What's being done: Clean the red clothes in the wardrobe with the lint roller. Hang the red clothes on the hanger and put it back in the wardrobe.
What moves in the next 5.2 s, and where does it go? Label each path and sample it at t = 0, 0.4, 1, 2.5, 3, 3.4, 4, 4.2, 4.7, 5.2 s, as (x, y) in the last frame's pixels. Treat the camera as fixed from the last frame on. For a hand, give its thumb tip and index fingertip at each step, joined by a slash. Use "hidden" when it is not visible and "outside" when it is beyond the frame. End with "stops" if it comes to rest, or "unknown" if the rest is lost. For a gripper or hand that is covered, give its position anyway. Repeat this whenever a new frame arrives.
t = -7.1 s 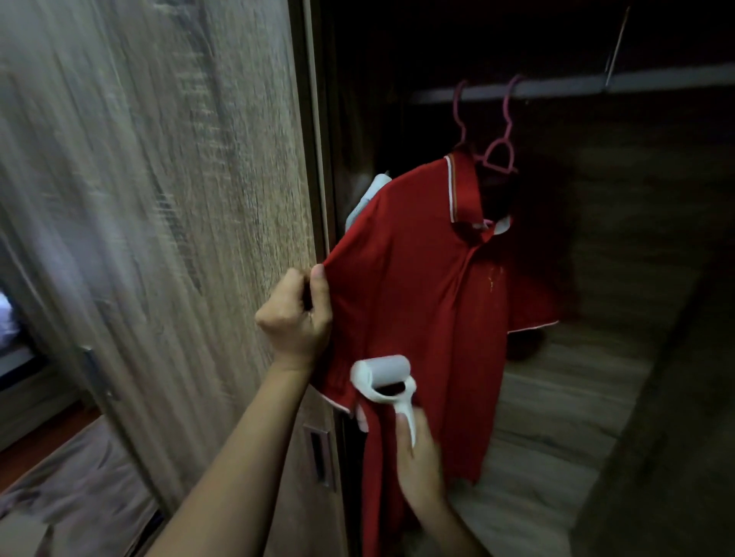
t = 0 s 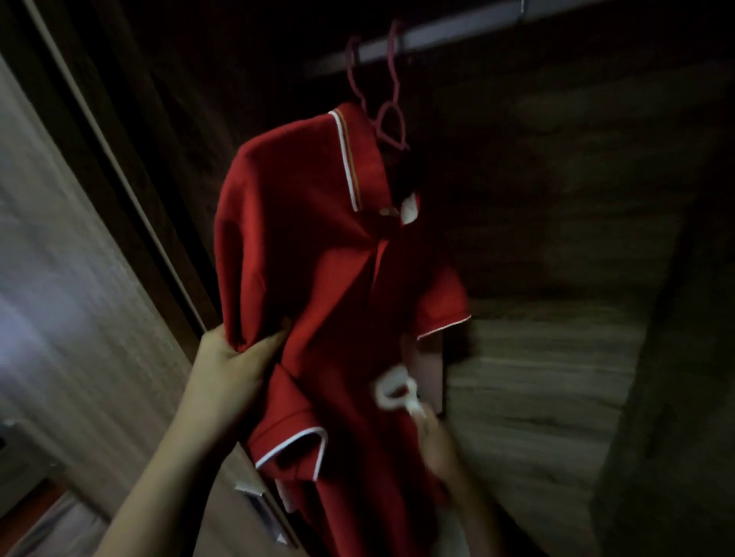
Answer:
white lint roller: hidden (406, 343) (401, 484) (347, 511) (437, 432) (558, 418) outside hidden hidden hidden
red polo shirt with white trim: hidden (342, 306) (345, 320) (342, 331) (393, 334) (444, 325) (432, 332) stops

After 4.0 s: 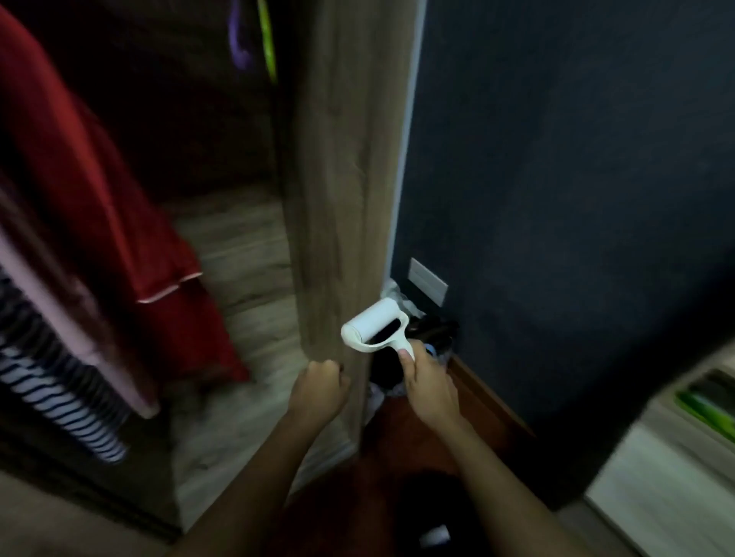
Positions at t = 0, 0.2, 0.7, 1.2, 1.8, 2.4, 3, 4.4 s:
white lint roller: (380, 330) (515, 374) outside outside outside hidden hidden hidden
left hand: (342, 371)/(337, 375) (461, 400)/(452, 399) (732, 521)/(703, 500) outside/(728, 517) outside outside/(699, 8) unknown
right hand: (403, 348)/(402, 344) (534, 394)/(527, 391) outside outside outside outside outside outside

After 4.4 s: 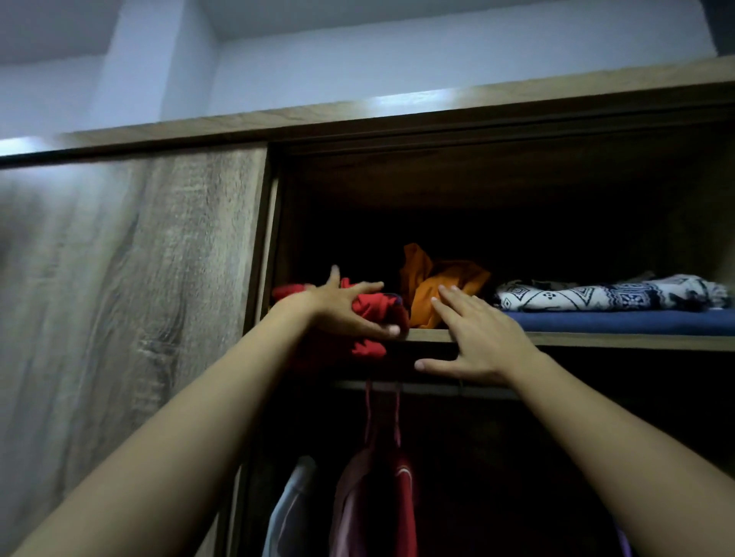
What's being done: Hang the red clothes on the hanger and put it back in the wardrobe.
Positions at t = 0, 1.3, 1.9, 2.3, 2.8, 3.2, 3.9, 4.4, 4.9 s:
red polo shirt with yellow and purple trim: (356, 316) outside outside outside outside outside outside outside outside
purple plastic hanger: (624, 542) (624, 542) (624, 542) (624, 542) (624, 542) (624, 542) (624, 542) (621, 499) (560, 449)
left hand: (392, 335)/(377, 288) outside outside outside (528, 549)/(533, 539) outside outside (622, 496)/(624, 512) (585, 477)/(563, 468)
right hand: (412, 365)/(430, 288) outside outside outside outside outside outside outside outside

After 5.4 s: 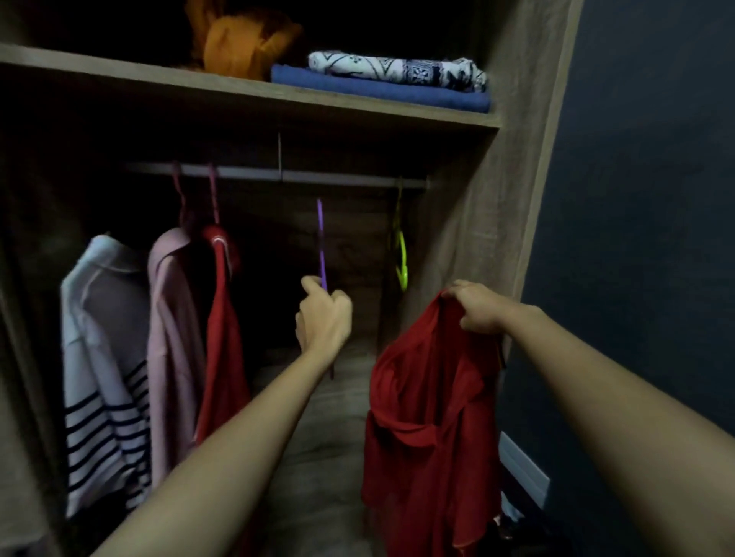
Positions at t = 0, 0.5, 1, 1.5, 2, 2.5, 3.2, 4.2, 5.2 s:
red polo shirt with yellow and purple trim: (434, 431) (400, 469) (371, 486) (379, 528) (393, 511) (364, 545) (335, 539) (291, 503) (326, 356)
purple plastic hanger: (323, 270) (319, 365) (309, 425) (312, 395) (313, 380) (367, 424) (347, 359) (315, 315) (328, 218)
left hand: (335, 296)/(324, 286) (290, 411)/(297, 408) (255, 460)/(264, 449) (253, 398)/(253, 381) (323, 507)/(336, 479) (230, 496)/(248, 463) (254, 394)/(251, 376) (192, 356)/(192, 346) (250, 269)/(250, 236)
right hand: (464, 320)/(444, 294) (430, 343)/(410, 307) (388, 340)/(359, 308) (335, 341)/(366, 343) (348, 329)/(379, 333) (398, 388)/(424, 391) (376, 346)/(401, 365) (409, 318)/(406, 322) (320, 262)/(329, 220)

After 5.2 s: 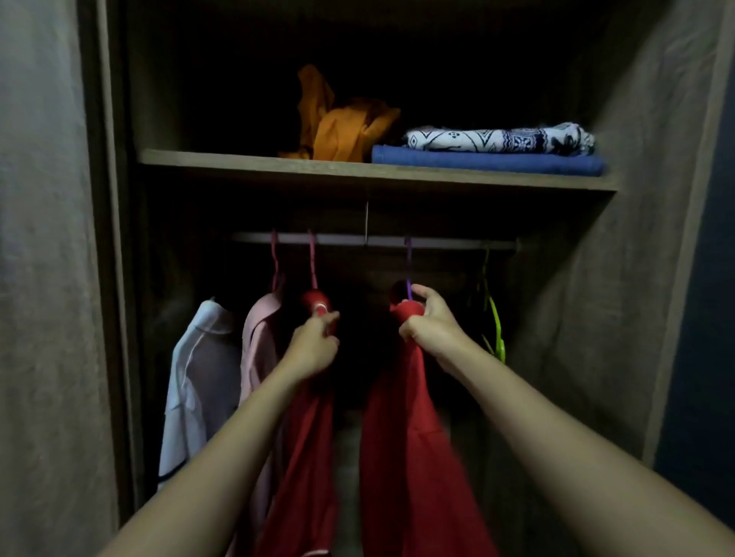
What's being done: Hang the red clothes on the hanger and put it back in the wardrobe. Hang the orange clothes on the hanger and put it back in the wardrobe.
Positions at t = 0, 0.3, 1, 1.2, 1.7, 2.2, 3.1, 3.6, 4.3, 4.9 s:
red polo shirt with white trim: (305, 448) (325, 410) outside stops
red polo shirt with yellow and purple trim: (413, 454) (400, 402) (382, 329) stops
purple plastic hanger: (409, 287) (396, 252) (396, 259) stops
orange shirt: (345, 129) (345, 129) (345, 129) (354, 131) (355, 126) (317, 91) (460, 513) (510, 516) outside outside
left hand: (328, 340)/(329, 305) (334, 341)/(332, 294) (315, 148)/(311, 131) (346, 93)/(313, 47) (351, 123)/(317, 87) (313, 47)/(274, 2) (414, 403)/(404, 419) outside/(518, 460) (442, 547)/(450, 495) outside
right hand: (401, 336)/(409, 289) (393, 300)/(392, 277) (394, 215)/(397, 206) (383, 157)/(408, 111) (383, 160)/(408, 110) (375, 158)/(417, 97) (478, 424)/(466, 397) (515, 375)/(497, 386) (566, 408)/(568, 437) (592, 329)/(576, 343)

